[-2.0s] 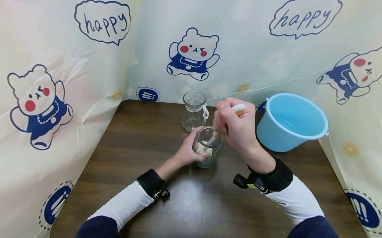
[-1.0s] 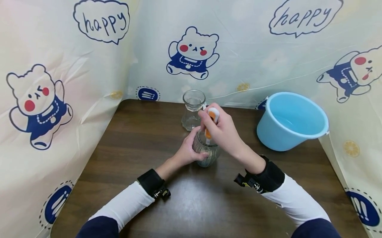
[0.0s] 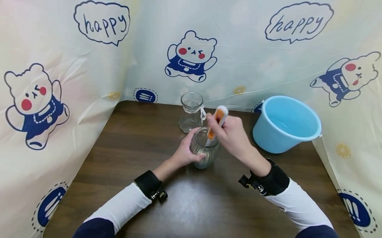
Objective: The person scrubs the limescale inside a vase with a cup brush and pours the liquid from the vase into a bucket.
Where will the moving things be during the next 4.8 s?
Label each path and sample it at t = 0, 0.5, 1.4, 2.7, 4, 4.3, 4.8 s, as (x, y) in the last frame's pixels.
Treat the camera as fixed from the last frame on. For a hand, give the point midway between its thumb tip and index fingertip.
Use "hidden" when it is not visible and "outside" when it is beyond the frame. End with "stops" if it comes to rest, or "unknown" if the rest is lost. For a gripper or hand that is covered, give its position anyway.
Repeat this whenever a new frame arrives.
white and orange cup brush: (211, 136) (210, 135) (222, 126) (216, 131) (267, 119) (293, 123) (277, 142)
right hand: (205, 121) (206, 116) (214, 108) (207, 117) (294, 93) (328, 97) (277, 119)

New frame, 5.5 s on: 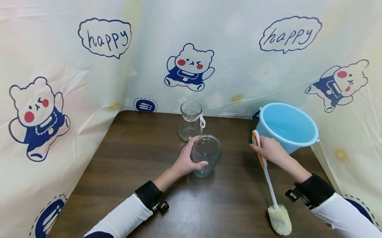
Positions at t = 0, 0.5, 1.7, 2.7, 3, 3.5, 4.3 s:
white and orange cup brush: (267, 177) (263, 185) (264, 187) (269, 191) stops
left hand: (200, 150) (200, 150) (200, 150) (201, 149) (199, 148) (178, 146) (158, 146)
right hand: (248, 148) (241, 161) (242, 164) (229, 150) (217, 151) (212, 151) (203, 151)

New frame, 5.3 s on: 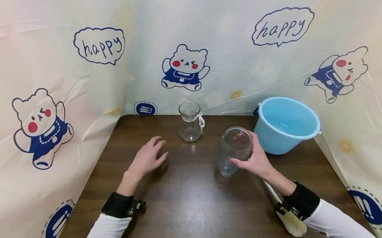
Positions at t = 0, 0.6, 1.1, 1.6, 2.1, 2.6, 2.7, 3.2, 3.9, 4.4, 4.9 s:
tall ribbed glass vase: (234, 151) (281, 130) (332, 106) (334, 107) (336, 109) (337, 112) (336, 112) (335, 110) (308, 110) (295, 122) (272, 142)
right hand: (231, 145) (281, 120) (324, 94) (323, 96) (305, 107) (299, 118) (298, 118) (299, 116) (298, 105) (286, 118) (269, 139)

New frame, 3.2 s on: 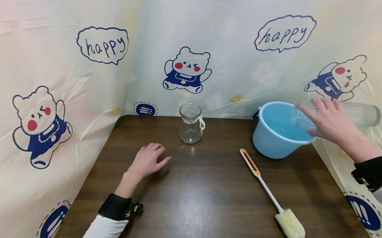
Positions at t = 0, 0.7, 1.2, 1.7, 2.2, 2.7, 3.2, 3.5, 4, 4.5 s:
tall ribbed glass vase: (335, 116) (310, 116) (298, 127) (273, 146) (249, 146) (236, 140) (231, 128) stops
right hand: (299, 121) (300, 110) (289, 123) (270, 143) (246, 142) (234, 133) (227, 118) (226, 116) (226, 118) (227, 119)

